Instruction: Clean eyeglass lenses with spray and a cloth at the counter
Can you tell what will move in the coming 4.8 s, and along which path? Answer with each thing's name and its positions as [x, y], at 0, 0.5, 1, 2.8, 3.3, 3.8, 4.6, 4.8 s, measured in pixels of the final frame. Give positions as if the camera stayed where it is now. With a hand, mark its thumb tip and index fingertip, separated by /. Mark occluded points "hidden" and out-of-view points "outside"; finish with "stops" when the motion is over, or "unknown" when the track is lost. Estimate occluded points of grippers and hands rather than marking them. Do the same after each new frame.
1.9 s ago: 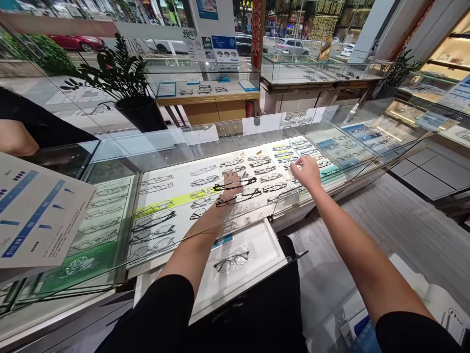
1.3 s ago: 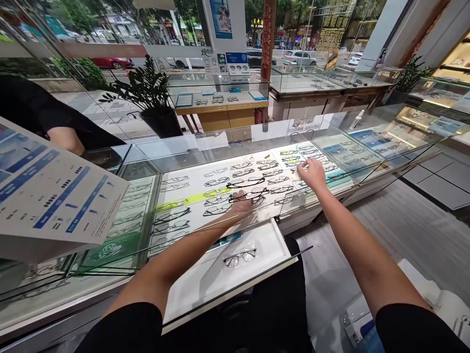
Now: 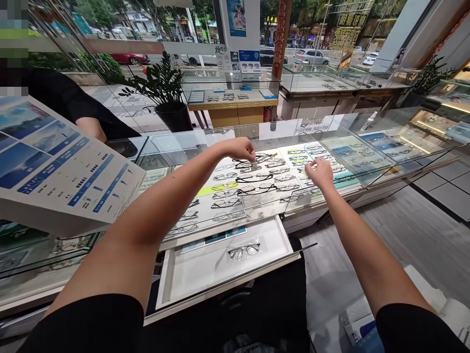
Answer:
dark thin-framed eyeglasses: hidden hidden hidden hidden hidden [263, 194] [262, 166] [256, 144]

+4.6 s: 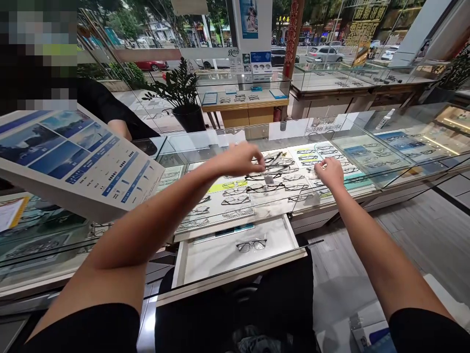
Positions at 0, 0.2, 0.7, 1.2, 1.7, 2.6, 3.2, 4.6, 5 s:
dark thin-framed eyeglasses: [270, 164] [265, 143] [261, 145] [262, 149] [261, 149] [263, 149] [259, 152] stops
left hand: [268, 170]/[260, 172] [262, 146]/[257, 147] [261, 151]/[257, 151] [261, 155]/[258, 155] [261, 154]/[257, 156] [264, 154]/[260, 155] [232, 185]/[233, 188] [200, 208]/[199, 197] [200, 208]/[198, 198]
right hand: [316, 164]/[320, 168] [316, 164]/[320, 168] [316, 164]/[320, 168] [316, 164]/[320, 168] [317, 164]/[320, 168] [316, 163]/[320, 168] [318, 163]/[323, 166] [239, 214]/[242, 210] [239, 210]/[239, 209]

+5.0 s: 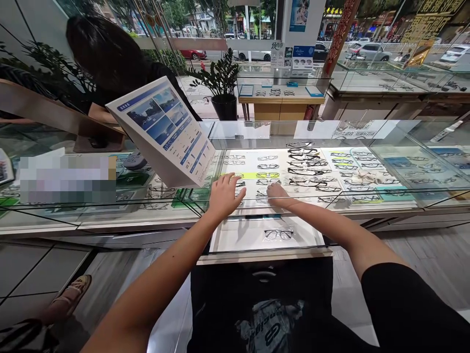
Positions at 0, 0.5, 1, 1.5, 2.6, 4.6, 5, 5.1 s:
black-rimmed eyeglasses: [267, 194] [264, 234] [255, 183] [261, 173] [263, 172] stops
left hand: [244, 188]/[242, 179] [242, 191]/[241, 182] [237, 190]/[239, 188] [237, 190]/[239, 189] [238, 190]/[239, 188] [243, 180]/[241, 168] stops
right hand: [270, 198]/[270, 197] [267, 231]/[269, 229] [267, 184]/[268, 188] [268, 176]/[265, 179] [267, 178]/[266, 177] unknown

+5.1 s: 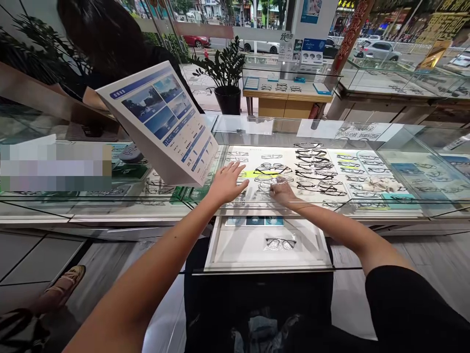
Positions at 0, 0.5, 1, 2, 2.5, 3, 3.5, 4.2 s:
thin dark-rimmed eyeglasses: [270, 189] [268, 241] [269, 147] [271, 157] stops
right hand: [270, 194]/[270, 193] [279, 238]/[281, 232] [272, 151]/[272, 151] [273, 163]/[274, 161] stops

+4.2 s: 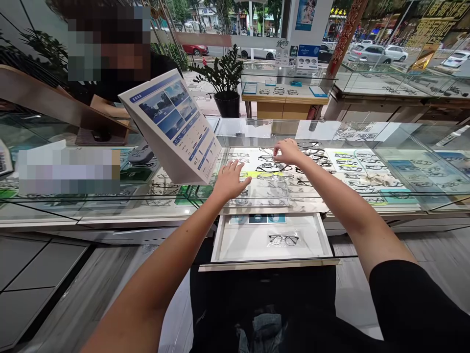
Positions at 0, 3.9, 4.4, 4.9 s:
thin metal-framed eyeglasses: hidden [267, 182] [271, 233] [270, 139]
right hand: [274, 158]/[274, 158] [265, 189]/[267, 191] [281, 226]/[282, 226] [274, 140]/[276, 141]

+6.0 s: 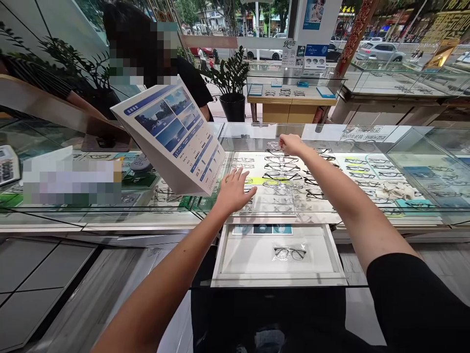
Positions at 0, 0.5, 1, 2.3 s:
left hand: [256, 186]/[249, 173] [255, 186]/[249, 173] [255, 187]/[249, 172] [240, 180]/[232, 188]

